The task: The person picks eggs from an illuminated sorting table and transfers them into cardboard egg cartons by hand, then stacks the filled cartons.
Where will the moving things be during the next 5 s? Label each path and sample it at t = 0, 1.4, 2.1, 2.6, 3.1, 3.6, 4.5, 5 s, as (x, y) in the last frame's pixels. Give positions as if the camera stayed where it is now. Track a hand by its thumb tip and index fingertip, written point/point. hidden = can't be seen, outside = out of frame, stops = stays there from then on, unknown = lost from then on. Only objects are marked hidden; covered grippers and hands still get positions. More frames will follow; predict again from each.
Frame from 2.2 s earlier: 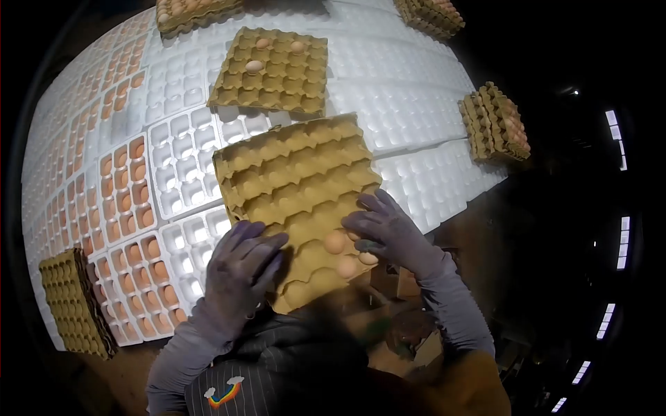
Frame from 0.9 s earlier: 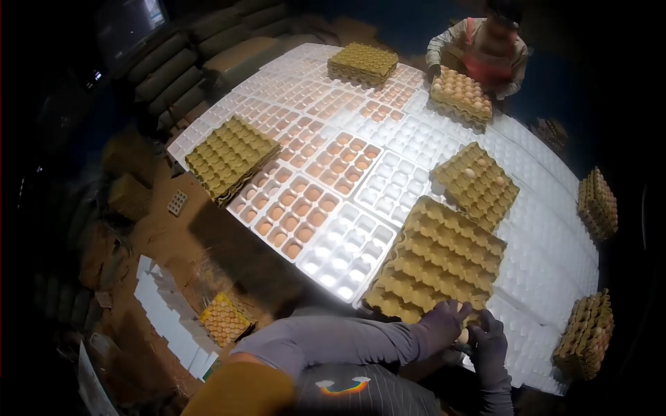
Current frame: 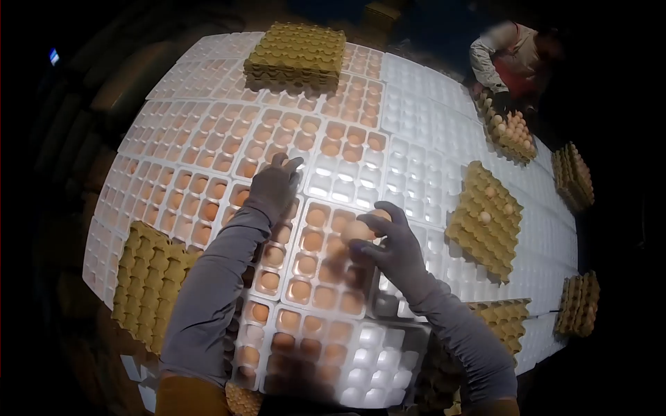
cardboard egg tray: (497, 324) (485, 354) (451, 365) (163, 296) (166, 310) stops
cardboard egg tray: hidden hidden (480, 365) (480, 365) (464, 350) (481, 354) (513, 345) (513, 345)
left hand: (299, 180)/(296, 164) (438, 358)/(438, 335) outside/(348, 407) (162, 346)/(136, 345) (421, 363)/(411, 348) (495, 375)/(482, 360) (489, 283)/(483, 267) (504, 247)/(498, 233)
right hand: (357, 249)/(362, 221) (514, 359)/(526, 349) (510, 408)/(529, 378) (412, 412)/(427, 379) (520, 346)/(514, 337) (518, 354)/(508, 344) (527, 248)/(534, 236) (524, 237)/(526, 231)

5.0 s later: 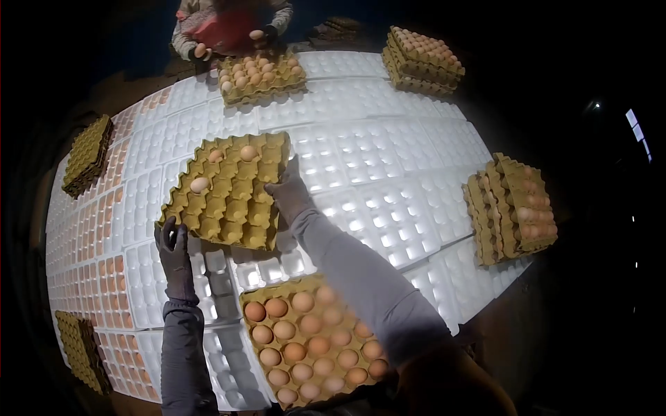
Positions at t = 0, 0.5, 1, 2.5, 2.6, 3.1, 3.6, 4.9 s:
cardboard tray with three eggs: (229, 189) (401, 172) (397, 181) stops
handful of brown eggs: (262, 315) (261, 312) (233, 297) (280, 362) (272, 397) (158, 391) (168, 386) (168, 386)
handful of brown eggs: (272, 305) (272, 305) (371, 278) (350, 320) (311, 360) (201, 386) (189, 386) (186, 381)
left hand: (181, 228)/(175, 218) (241, 318)/(239, 302) (224, 299)/(229, 285) (287, 391)/(274, 363) outside/(267, 397) (161, 403)/(150, 391) (171, 377)/(155, 361) (263, 384)/(267, 367)
right hand: (275, 184)/(285, 172) (434, 191)/(433, 185) (375, 284)/(365, 265) (362, 327)/(352, 314) (311, 380)/(306, 360) (194, 402)/(188, 395) (178, 389)/(166, 373) (301, 377)/(291, 363)

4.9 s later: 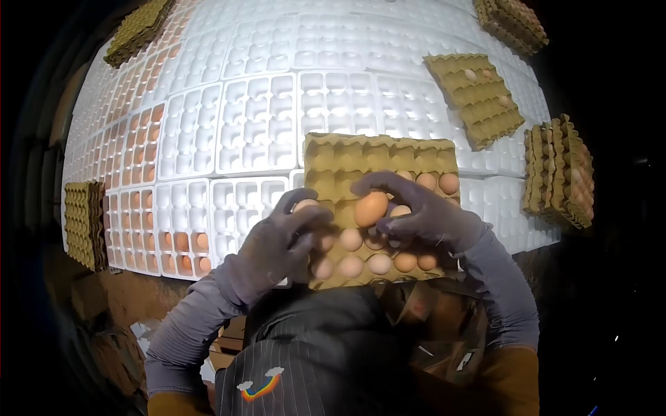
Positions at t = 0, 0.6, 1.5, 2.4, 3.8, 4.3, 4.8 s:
handful of brown eggs: (308, 214) (213, 268) (162, 199) (170, 199) stops
handful of brown eggs: (381, 208) (294, 252) (200, 195) (195, 208) stops
handful of brown eggs: hidden hidden hidden (373, 185) (234, 236) (169, 143) (172, 158)
handful of brown eggs: hidden hidden hidden (412, 212) (310, 217) (190, 161) (198, 148)
left hand: (310, 235)/(325, 212) (191, 264)/(214, 252) (181, 183)/(178, 163) (385, 186)/(387, 164) (212, 224)/(234, 225) (166, 151)/(165, 138) (192, 126)/(189, 107)
right hand: (367, 230)/(359, 210) (271, 270)/(272, 250) (183, 198)/(175, 178) (423, 216)/(425, 199) (294, 229)/(289, 211) (176, 174)/(170, 165) (186, 161)/(179, 141)

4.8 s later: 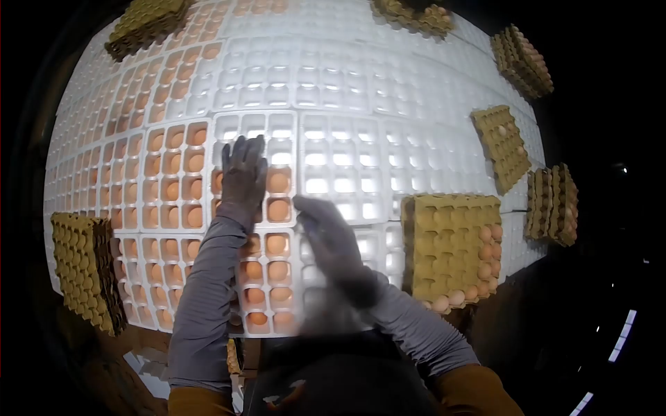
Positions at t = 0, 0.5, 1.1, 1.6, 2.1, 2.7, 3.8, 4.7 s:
handful of brown eggs: hidden (488, 242) (483, 253) (482, 255) (431, 281) (211, 134) (230, 139) (230, 139)
handful of brown eggs: hidden (506, 249) (495, 251) (495, 259) (484, 256) (278, 131) (267, 148) (267, 148)
handful of brown eggs: hidden hidden hidden hidden (458, 312) hidden (465, 305) (491, 306)
handful of brown eggs: hidden hidden hidden hidden (501, 300) hidden (471, 294) (493, 282)
left hand: (261, 161)/(260, 137) (494, 241)/(498, 227) (493, 254)/(490, 238) (492, 278)/(492, 267) (442, 275)/(437, 266) (229, 150)/(221, 129) (438, 314)/(450, 298) (472, 310)/(470, 293)
right hand: (306, 225)/(297, 199) (485, 291)/(483, 277) (500, 253)/(500, 243) (499, 273)/(501, 257) (518, 245)/(476, 253) (269, 159)/(262, 143) (476, 300)/(478, 285) (500, 291)/(503, 277)

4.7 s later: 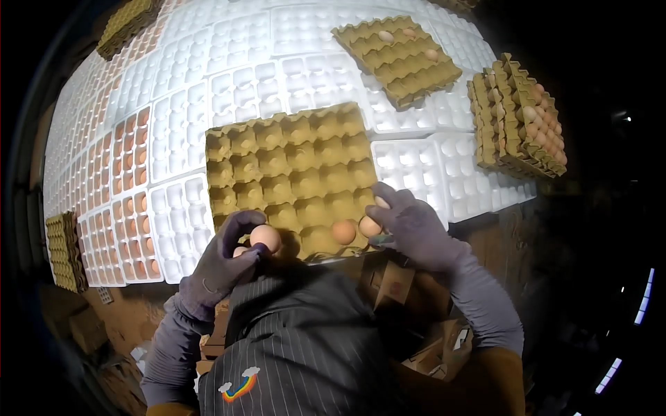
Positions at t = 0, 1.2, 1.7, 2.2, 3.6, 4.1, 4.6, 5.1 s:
cardboard egg tray: (291, 185) (291, 185) (291, 185) (291, 185) (40, 253) (63, 256) (99, 232) (93, 234)
stack of empty cardboard trays: (68, 252) (68, 252) (68, 252) (68, 252) hidden (69, 255) (104, 232) (102, 234)
handful of brown eggs: (258, 242) (81, 141) (95, 124) (104, 103) hidden hidden hidden hidden
handful of brown eggs: (366, 222) (110, 129) (119, 102) (125, 102) stops
handful of brown eggs: hidden hidden hidden hidden hidden hidden (189, 150) (229, 148)
handful of brown eggs: hidden hidden hidden hidden hidden hidden (206, 141) (251, 129)
left hand: (261, 252)/(263, 228) (93, 143)/(86, 136) (105, 127)/(105, 117) (113, 96)/(111, 89) (51, 286)/(50, 290) (70, 282)/(75, 282) (96, 281)/(91, 274) (231, 147)/(233, 126)
right hand: (378, 235)/(374, 211) (104, 140)/(108, 123) (112, 105)/(113, 100) (115, 95)/(109, 83) (86, 270)/(83, 239) (112, 274)/(109, 249) (164, 257)/(165, 229) (253, 136)/(248, 119)

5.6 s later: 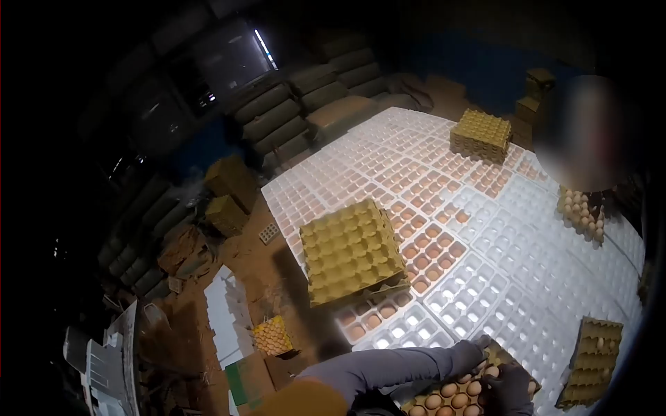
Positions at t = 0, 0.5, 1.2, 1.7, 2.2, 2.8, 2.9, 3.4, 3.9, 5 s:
handful of brown eggs: (485, 352) (450, 357) (391, 359) (377, 339) (379, 349) stops
handful of brown eggs: (493, 373) (494, 378) (463, 410) (384, 369) (406, 364) stops
handful of brown eggs: hidden hidden (432, 402) (432, 402) (432, 402) (432, 402) (430, 404) (422, 401) (399, 391) (421, 315)
handful of brown eggs: hidden hidden hidden (446, 412) (446, 412) (446, 412) (449, 413) (453, 415) (456, 410) (436, 338)
left hand: (476, 369)/(478, 362) (470, 375)/(485, 363) (394, 356)/(394, 355) (371, 353)/(383, 343) (409, 358)/(424, 342) (439, 375)/(442, 375) (433, 404)/(440, 392) (414, 414)/(432, 405) (402, 378)/(410, 386) (444, 326)/(456, 311)
right hand: (489, 381)/(495, 380) (478, 384)/(487, 379) outside/(461, 408) (370, 374)/(371, 362) (438, 386)/(449, 376) outside/(450, 411) outside/(457, 409) outside/(446, 411) (452, 414)/(454, 402) (444, 346)/(454, 329)

